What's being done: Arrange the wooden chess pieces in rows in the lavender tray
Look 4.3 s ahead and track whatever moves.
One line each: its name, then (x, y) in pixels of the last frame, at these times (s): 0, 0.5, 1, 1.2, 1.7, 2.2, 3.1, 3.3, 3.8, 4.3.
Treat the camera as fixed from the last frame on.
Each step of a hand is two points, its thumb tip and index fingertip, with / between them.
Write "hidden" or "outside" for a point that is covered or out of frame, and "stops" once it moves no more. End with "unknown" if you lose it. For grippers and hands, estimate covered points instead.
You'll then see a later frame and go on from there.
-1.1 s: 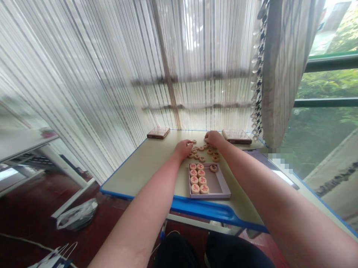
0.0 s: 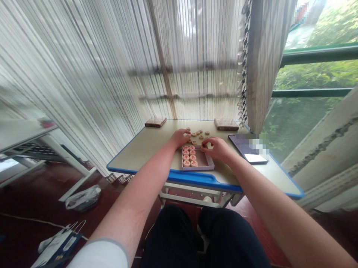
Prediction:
round wooden chess piece: (204, 144) (204, 147) (204, 151) (203, 151) stops
left hand: (190, 135)/(190, 134) (190, 136)/(190, 134) (190, 136)/(190, 134) (190, 136)/(190, 134) (189, 134)/(188, 133) (181, 133)/(181, 133) (180, 131)/(179, 133) (180, 131)/(179, 132) (178, 134)/(181, 132) (184, 136)/(185, 136)
right hand: (203, 149)/(202, 146) (205, 150)/(203, 147) (204, 156)/(202, 154) (204, 155)/(202, 153) (205, 155)/(202, 152) (197, 134)/(195, 132) (190, 131)/(189, 129) (190, 131)/(191, 130) (202, 130)/(198, 129) unknown

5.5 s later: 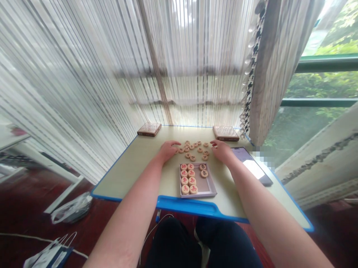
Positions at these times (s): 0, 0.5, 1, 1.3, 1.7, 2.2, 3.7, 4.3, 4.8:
round wooden chess piece: (206, 153) (206, 152) (208, 150) (205, 164) (203, 166) (202, 164) (204, 173) stops
left hand: (177, 149)/(181, 145) (175, 150)/(179, 146) (175, 147)/(178, 144) (175, 146)/(176, 143) (171, 150)/(171, 149) (171, 154)/(173, 151) (173, 155)/(175, 151) stops
right hand: (213, 148)/(210, 143) (206, 152)/(206, 150) (207, 152)/(206, 150) (205, 166)/(204, 162) (202, 168)/(201, 165) (202, 164)/(200, 161) (207, 179)/(206, 176) stops

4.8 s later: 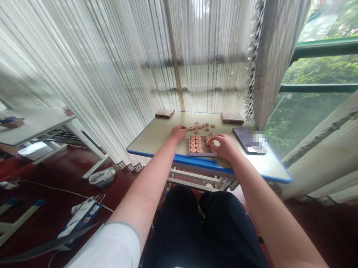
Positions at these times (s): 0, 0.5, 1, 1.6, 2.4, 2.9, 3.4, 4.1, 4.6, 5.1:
round wooden chess piece: (197, 124) (197, 124) (197, 124) (197, 124) (211, 148) stops
right hand: (211, 144)/(209, 142) (212, 143)/(210, 140) (207, 126)/(204, 125) (198, 124)/(196, 123) (211, 150)/(210, 149) (212, 150)/(209, 150) (211, 155)/(207, 152) stops

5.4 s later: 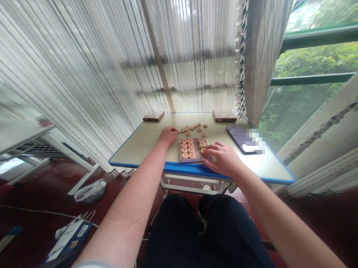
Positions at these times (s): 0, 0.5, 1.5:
left hand: (175, 132)/(176, 131) (177, 131)/(177, 128) (184, 131)/(181, 130)
right hand: (204, 160)/(202, 155) (206, 142)/(203, 137) (202, 127)/(200, 126)

